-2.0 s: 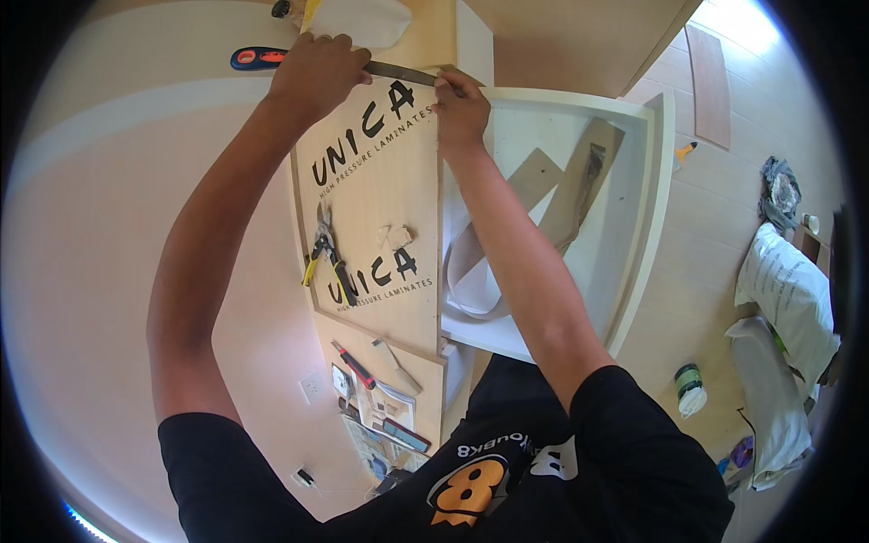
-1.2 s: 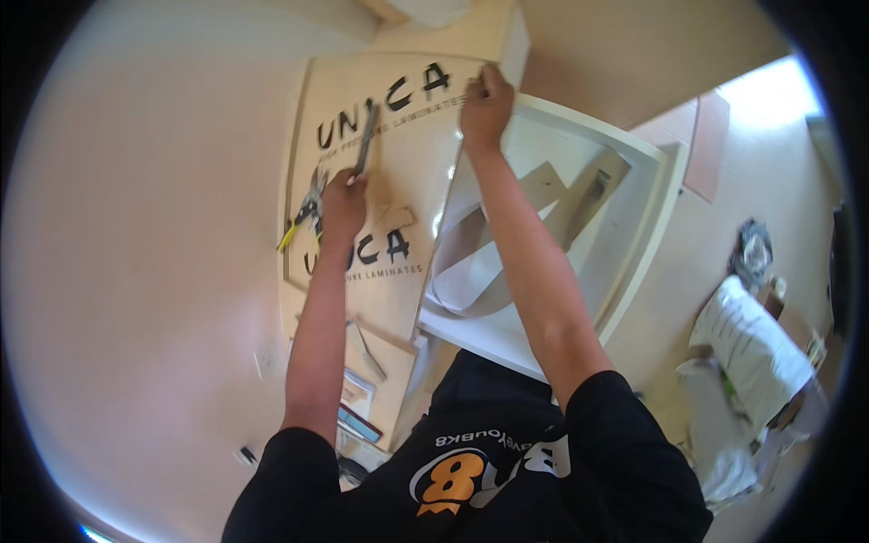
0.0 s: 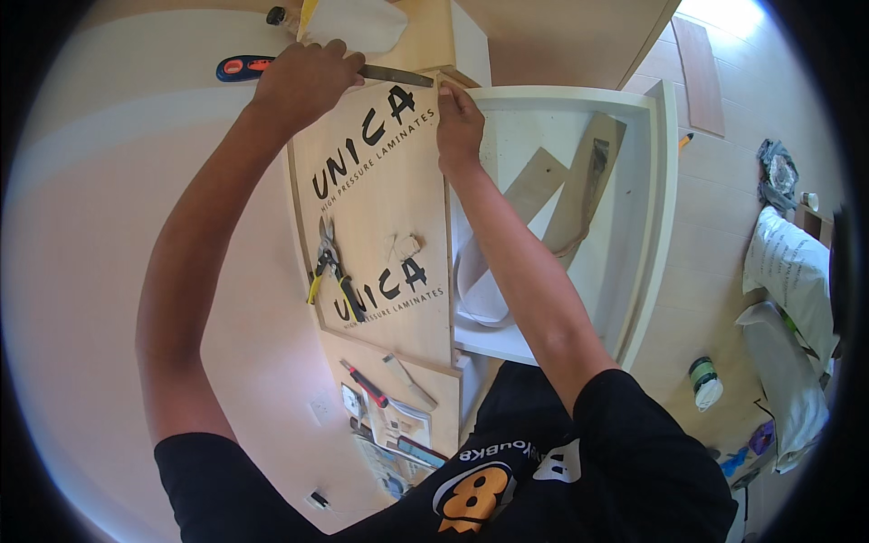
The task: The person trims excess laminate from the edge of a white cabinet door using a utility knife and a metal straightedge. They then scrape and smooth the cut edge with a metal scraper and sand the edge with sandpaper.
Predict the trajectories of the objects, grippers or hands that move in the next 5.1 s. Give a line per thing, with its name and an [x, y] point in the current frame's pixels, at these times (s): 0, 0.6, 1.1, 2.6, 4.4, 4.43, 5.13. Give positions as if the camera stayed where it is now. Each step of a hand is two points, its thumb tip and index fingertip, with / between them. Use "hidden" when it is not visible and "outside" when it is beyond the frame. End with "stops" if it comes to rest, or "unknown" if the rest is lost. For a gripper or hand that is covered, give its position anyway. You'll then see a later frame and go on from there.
flat metal file with blue and orange handle: [330, 68] [339, 54] [336, 64] [456, 114] [463, 123] stops
left hand: [355, 79]/[351, 58] [359, 65]/[352, 52] [356, 73]/[344, 61] [491, 150]/[494, 138] [485, 149]/[493, 144] [486, 149]/[493, 143] [479, 143]/[480, 134]
right hand: [445, 89]/[438, 86] [436, 85]/[435, 90] [435, 87]/[435, 93] [447, 106]/[452, 90] [453, 112]/[455, 93] stops

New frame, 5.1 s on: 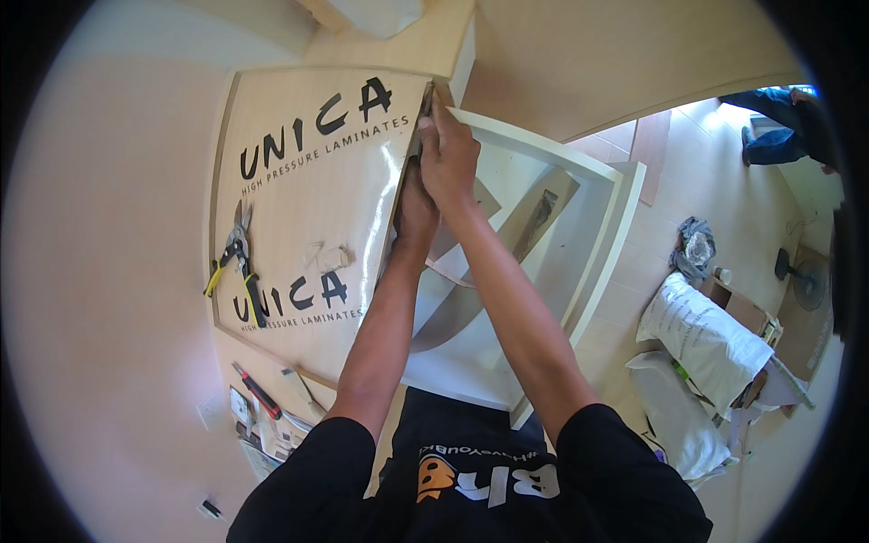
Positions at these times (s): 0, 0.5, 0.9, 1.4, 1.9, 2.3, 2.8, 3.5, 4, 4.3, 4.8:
flat metal file with blue and orange handle: [422, 136] [396, 196] [394, 183] [384, 194] [312, 161] [297, 193] [292, 175] stops
red and black utility knife: [257, 391] [257, 391] [257, 391] [257, 391] [257, 391] [257, 391] [254, 383] [382, 95] [389, 79] [394, 74] [396, 76]
left hand: [430, 162]/[432, 152] [413, 200]/[421, 193] [398, 191]/[398, 178] [395, 203]/[395, 189] [319, 174]/[312, 162] [305, 243]/[291, 229] [266, 393]/[249, 386] [341, 107]/[374, 79] [347, 88]/[379, 66] [355, 81]/[385, 62] [354, 84]/[379, 68]
right hand: [426, 125]/[432, 103] [428, 97]/[425, 84] [439, 86]/[435, 81] [436, 96]/[443, 78] [426, 98]/[454, 73] [425, 93]/[451, 69] [409, 123]/[422, 107] [388, 111]/[372, 103] [402, 85]/[377, 80] stops

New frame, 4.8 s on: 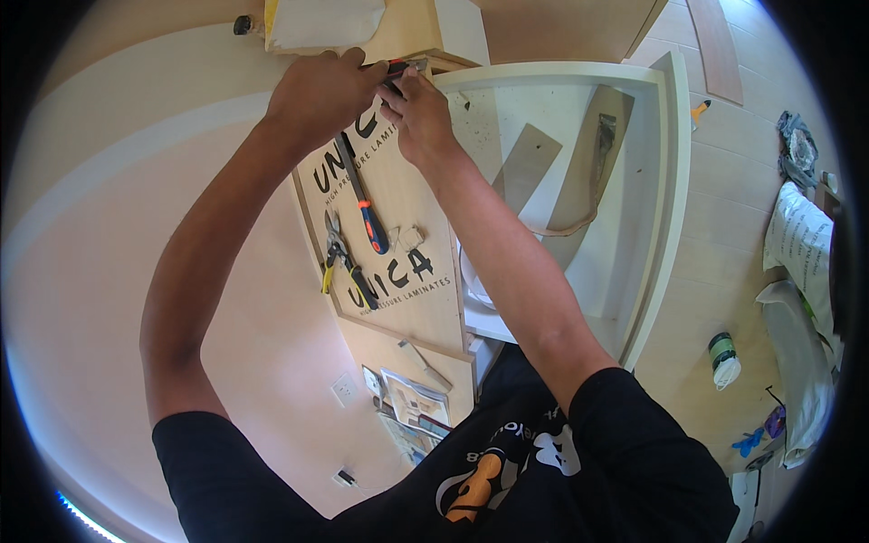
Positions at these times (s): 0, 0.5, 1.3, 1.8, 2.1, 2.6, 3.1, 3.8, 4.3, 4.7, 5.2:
flat metal file with blue and orange handle: [356, 179] [356, 179] [356, 179] [356, 179] [356, 179] [356, 179] [356, 179] [359, 185] [358, 178] [368, 188] [345, 133]
red and black utility knife: [384, 72] [384, 69] [322, 173] [357, 267] [381, 254] [364, 214] [338, 240] [353, 246] stops
left hand: [361, 92]/[375, 69] [365, 87]/[378, 65] [327, 190]/[316, 172] [365, 283]/[362, 269] [391, 272]/[384, 254] [379, 229]/[366, 213] [356, 246]/[337, 240] [387, 212]/[358, 204] [377, 197]/[361, 189] [361, 204]/[362, 173] [331, 142]/[350, 115]
right hand: [403, 70]/[391, 69] [406, 68]/[391, 65] [420, 73]/[431, 58] [457, 63]/[459, 62] [431, 75]/[434, 55] [426, 125]/[445, 87] [447, 228]/[462, 176] [436, 204]/[452, 155] [429, 155]/[446, 118] [448, 86]/[444, 80] [447, 84]/[430, 51]

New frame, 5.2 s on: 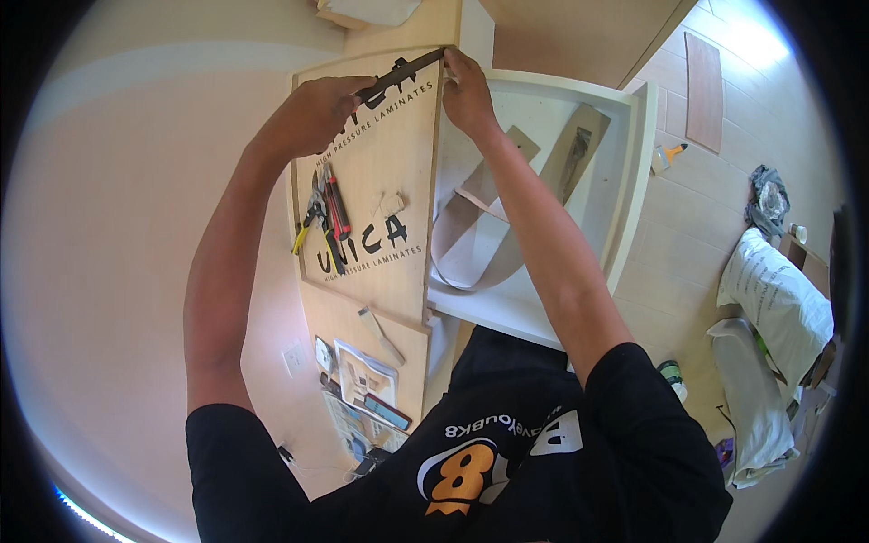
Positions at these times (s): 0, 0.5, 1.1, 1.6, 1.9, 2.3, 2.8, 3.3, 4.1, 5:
flat metal file with blue and orange handle: [364, 94] [363, 86] [371, 98] [371, 99] [378, 103] [377, 106] [371, 107] [383, 117] [382, 123] [392, 133]
left hand: [350, 98]/[369, 81] [352, 86]/[367, 74] [363, 102]/[373, 84] [370, 104]/[378, 87] [379, 107]/[388, 89] [376, 112]/[387, 93] [380, 107]/[390, 87] [387, 116]/[396, 95] [384, 127]/[392, 104] [397, 137]/[400, 116]
right hand: [453, 79]/[446, 48] [451, 82]/[440, 51] [453, 90]/[441, 56] [456, 87]/[441, 53] [456, 84]/[442, 55] [458, 89]/[443, 56] [453, 84]/[442, 55] [461, 93]/[448, 56] [457, 99]/[444, 56] [457, 104]/[447, 59]

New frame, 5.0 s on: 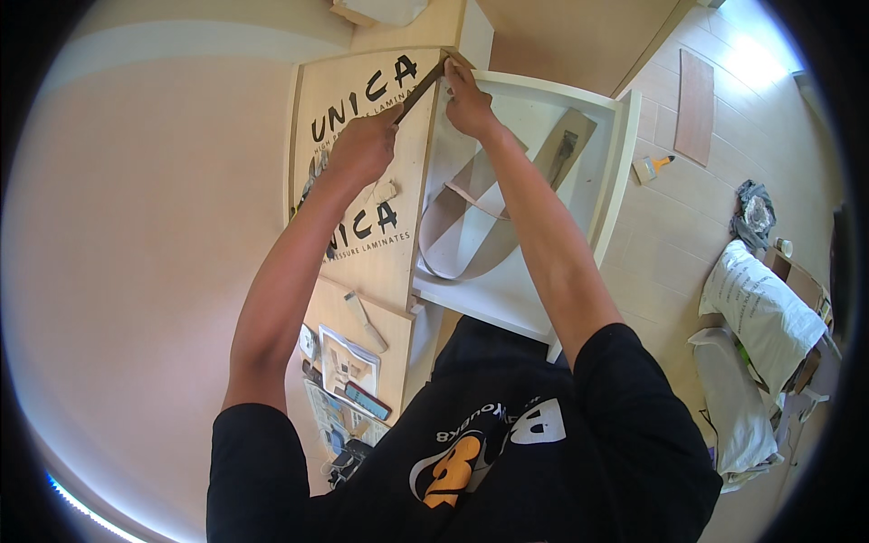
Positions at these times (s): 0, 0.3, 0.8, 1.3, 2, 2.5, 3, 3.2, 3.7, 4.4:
flat metal file with blue and orange handle: [391, 124] [392, 130] [389, 140] [397, 139] [390, 138] [381, 130] [389, 138] [392, 146] [398, 149] [393, 154]
left hand: [395, 127]/[399, 108] [397, 137]/[401, 114] [387, 146]/[391, 125] [399, 145]/[402, 126] [389, 148]/[394, 124] [385, 132]/[388, 109] [389, 146]/[393, 126] [398, 155]/[400, 131] [400, 156]/[403, 131] [395, 161]/[398, 136]
right hand: [453, 102]/[447, 60] [450, 108]/[447, 66] [450, 112]/[443, 74] [447, 105]/[447, 69] [442, 107]/[447, 67] [443, 99]/[445, 61] [445, 106]/[444, 69] [442, 107]/[444, 71] [440, 109]/[445, 72] [448, 116]/[447, 79]

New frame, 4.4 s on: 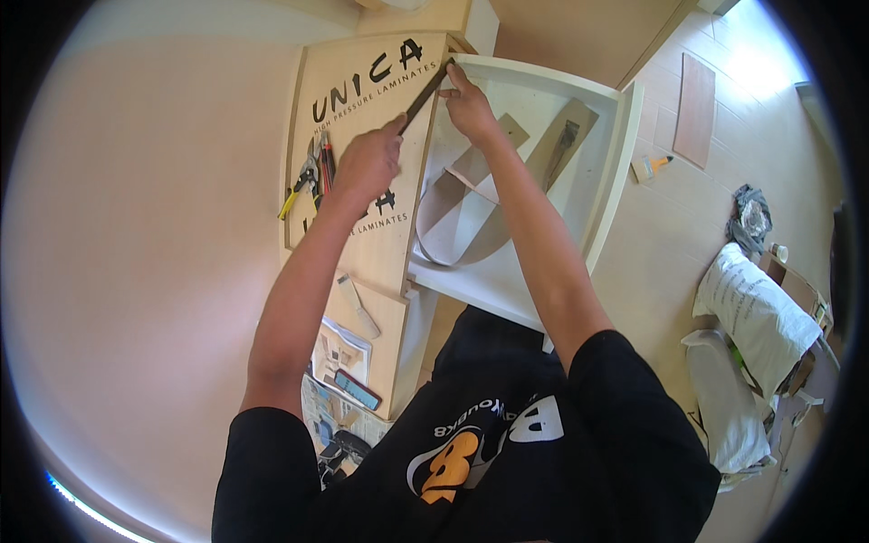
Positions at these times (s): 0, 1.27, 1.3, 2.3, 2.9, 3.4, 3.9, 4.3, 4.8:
right hand: [451, 101]/[451, 65] [448, 82]/[448, 78] [448, 79]/[449, 76] [445, 65]/[448, 56] [451, 73]/[456, 64] [449, 72]/[452, 65] [444, 77]/[449, 70] [448, 82]/[452, 74] [447, 84]/[452, 78]

